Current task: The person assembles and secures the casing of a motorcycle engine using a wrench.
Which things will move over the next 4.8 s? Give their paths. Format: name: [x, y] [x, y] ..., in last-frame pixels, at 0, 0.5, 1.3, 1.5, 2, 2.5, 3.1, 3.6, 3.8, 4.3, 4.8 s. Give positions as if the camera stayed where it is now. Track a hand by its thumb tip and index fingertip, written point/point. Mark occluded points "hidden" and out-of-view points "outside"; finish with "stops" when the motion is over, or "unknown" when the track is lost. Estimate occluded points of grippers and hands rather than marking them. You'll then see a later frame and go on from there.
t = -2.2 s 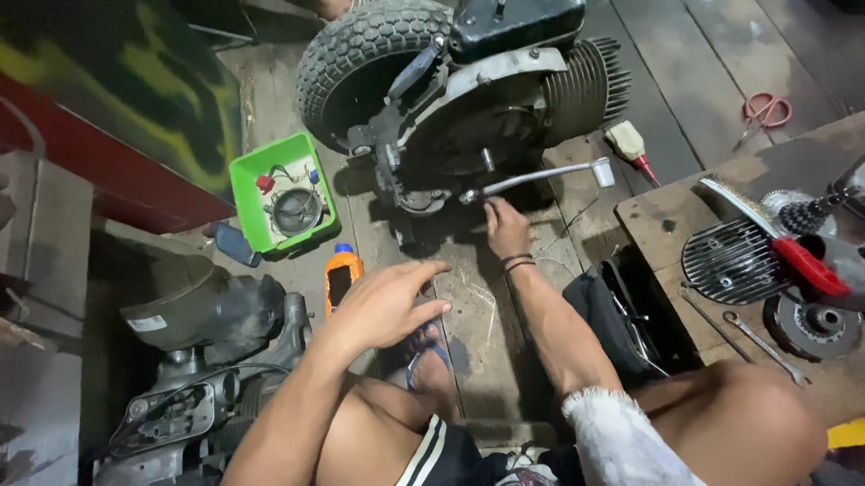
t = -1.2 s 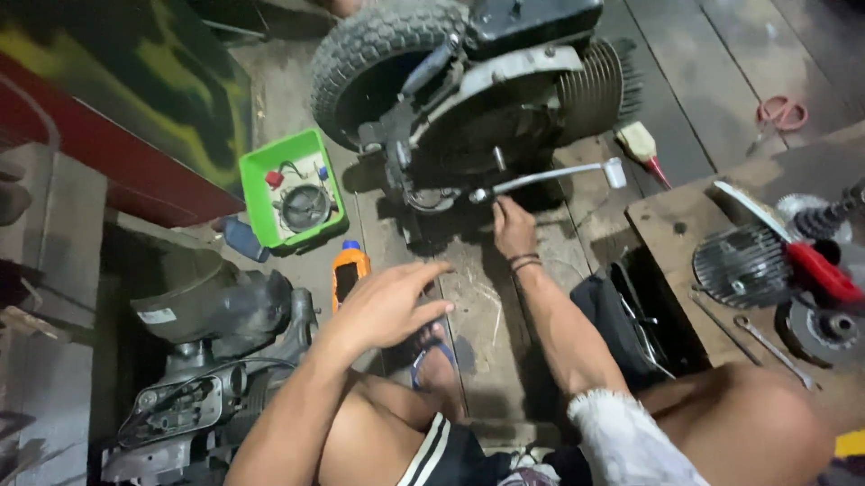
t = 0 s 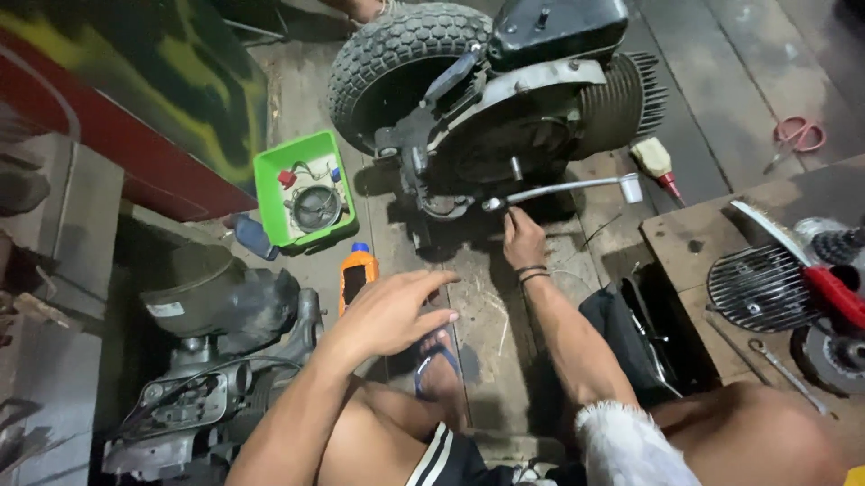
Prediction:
small metal wrench: [508, 211] [518, 210] [582, 200] [603, 169] [517, 204] [456, 185] [457, 185] [459, 185] [459, 185] [457, 188] [446, 172]
left hand: [448, 314]/[451, 277] [448, 316]/[453, 278] [436, 283]/[434, 276] [443, 282]/[449, 255] [420, 277]/[415, 253] [425, 280]/[422, 255] [434, 278]/[430, 250] [428, 287]/[426, 258] stops
right hand: [508, 216]/[507, 209] [518, 216]/[519, 211] [602, 208]/[611, 200] [625, 164]/[641, 151] [526, 209]/[528, 205] [459, 191]/[464, 189] [459, 193]/[468, 192] [511, 202]/[525, 193] [459, 187]/[465, 190] [459, 191]/[463, 197] [449, 175]/[448, 184]

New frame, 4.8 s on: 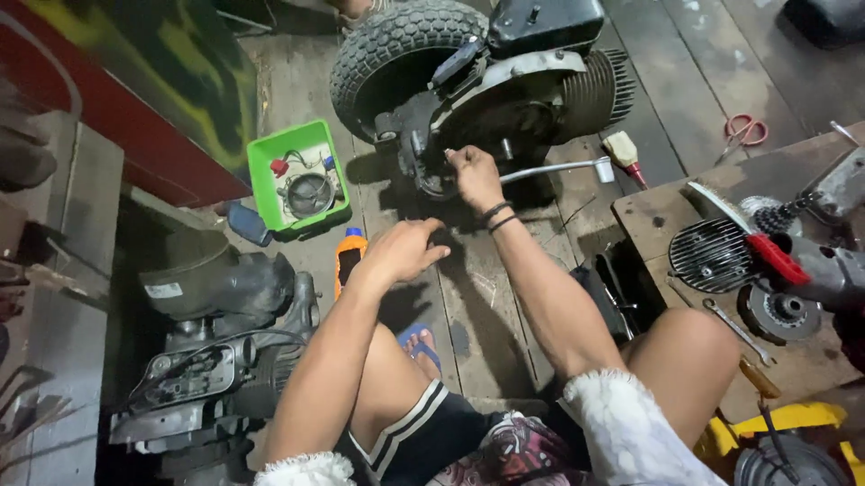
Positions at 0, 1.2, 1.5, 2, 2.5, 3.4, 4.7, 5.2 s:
small metal wrench: [450, 154] hidden hidden hidden hidden hidden hidden [485, 194]
right hand: [453, 156]/[451, 165] [459, 168]/[470, 168] [458, 168]/[470, 167] [450, 171]/[458, 170] [451, 167]/[460, 164] [458, 180]/[458, 172] [483, 187]/[485, 182] [497, 198]/[484, 201]

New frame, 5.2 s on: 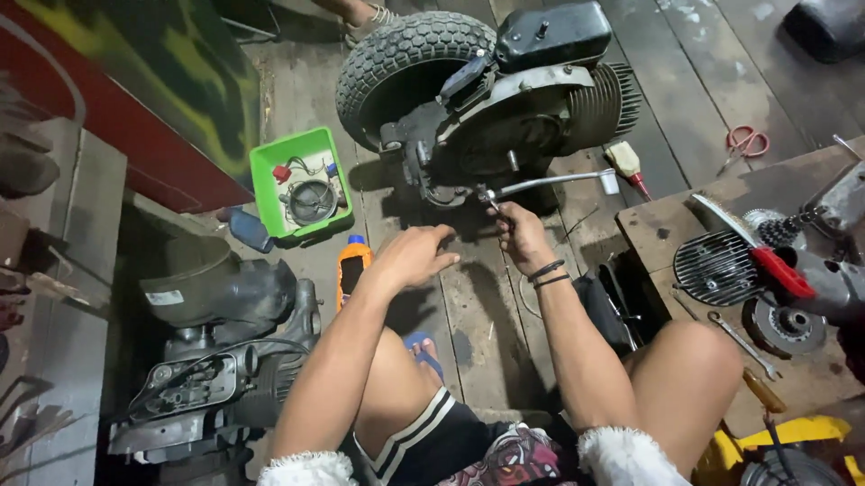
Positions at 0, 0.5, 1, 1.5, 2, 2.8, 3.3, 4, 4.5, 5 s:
small metal wrench: [492, 203] [458, 173] [469, 193] [469, 198] [467, 184] [463, 163] [461, 191] [456, 177] [467, 191] [463, 179]
right hand: [504, 207]/[491, 210] [466, 184]/[458, 185] [472, 194]/[470, 199] [474, 201]/[472, 207] [469, 186]/[466, 194] [467, 170]/[457, 179] [464, 193]/[459, 200] [460, 178]/[453, 190] [471, 193]/[468, 199] [467, 179]/[462, 192]

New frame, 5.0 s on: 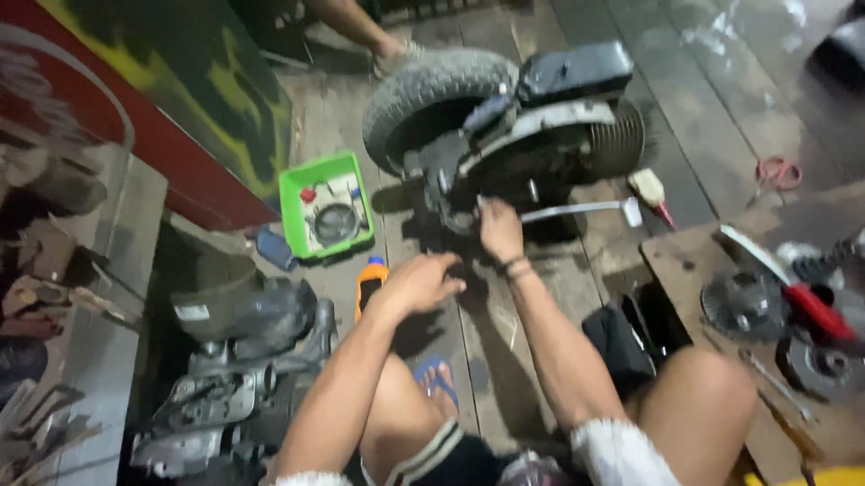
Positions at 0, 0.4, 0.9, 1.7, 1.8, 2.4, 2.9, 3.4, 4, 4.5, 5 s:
small metal wrench: [480, 201] [483, 193] [496, 172] [468, 204] [476, 201] [552, 155] [566, 154] [587, 144] [620, 162] [604, 157] [580, 209]
left hand: [457, 287]/[452, 265] [456, 285]/[453, 262] [455, 284]/[452, 262] [457, 279]/[458, 255] [456, 280]/[458, 253] [487, 271]/[486, 252] [490, 273]/[487, 255] [489, 271]/[487, 254] [489, 270]/[487, 253] [495, 271]/[490, 254] [499, 267]/[496, 252]
right hand: [484, 202]/[479, 214] [486, 196]/[480, 209] [502, 177]/[488, 189] [468, 207]/[461, 215] [483, 211]/[477, 215] [560, 161]/[562, 155] [563, 155]/[566, 153] [590, 154]/[596, 148] [624, 173]/[633, 172] [613, 169]/[624, 171] [581, 213]/[589, 214]

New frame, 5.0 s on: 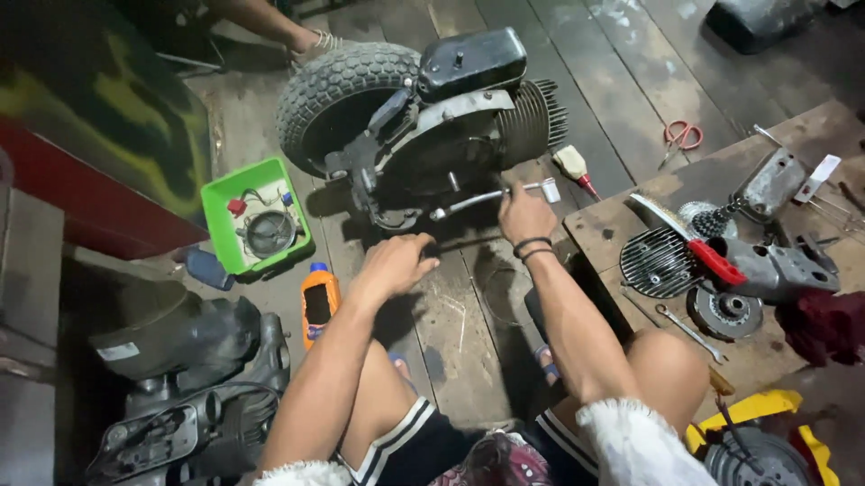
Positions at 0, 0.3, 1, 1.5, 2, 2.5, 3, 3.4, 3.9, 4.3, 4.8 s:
small metal wrench: [506, 193] [517, 179] [503, 187] [506, 184] [567, 162] [586, 198] [591, 211] [592, 207] [600, 198] [599, 200] [601, 212]
left hand: [431, 260]/[428, 245] [427, 265]/[425, 247] [428, 264]/[427, 247] [417, 268]/[418, 252] [420, 254]/[415, 253] [415, 256]/[413, 243] [409, 247]/[410, 231] stops
right hand: [506, 197]/[515, 197] [520, 191]/[528, 197] [505, 192]/[516, 196] [511, 188]/[522, 190] [562, 192]/[566, 179] [598, 213]/[598, 207] [597, 225]/[601, 227] [601, 221]/[602, 215] [600, 210]/[611, 208] [602, 214]/[605, 208] [611, 221]/[615, 218]

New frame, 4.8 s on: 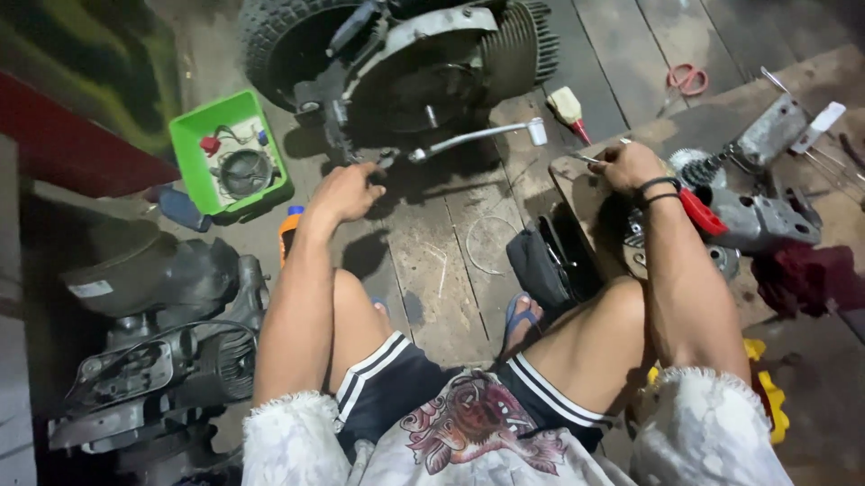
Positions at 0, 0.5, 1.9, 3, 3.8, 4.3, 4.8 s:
small metal wrench: [589, 159] [618, 168] [641, 166] [625, 150] [504, 138] [418, 134] [415, 102]
left hand: [382, 192]/[377, 175] [387, 191]/[387, 179] [397, 188]/[399, 172] [394, 160]/[391, 158] [321, 142]/[318, 127] [321, 153]/[318, 138] [313, 158]/[314, 147]
right hand: [598, 169]/[603, 167] [638, 173]/[645, 181] [651, 180]/[650, 173] [630, 157]/[636, 154] [516, 144]/[523, 147] [434, 149]/[436, 137] [410, 108]/[418, 104]

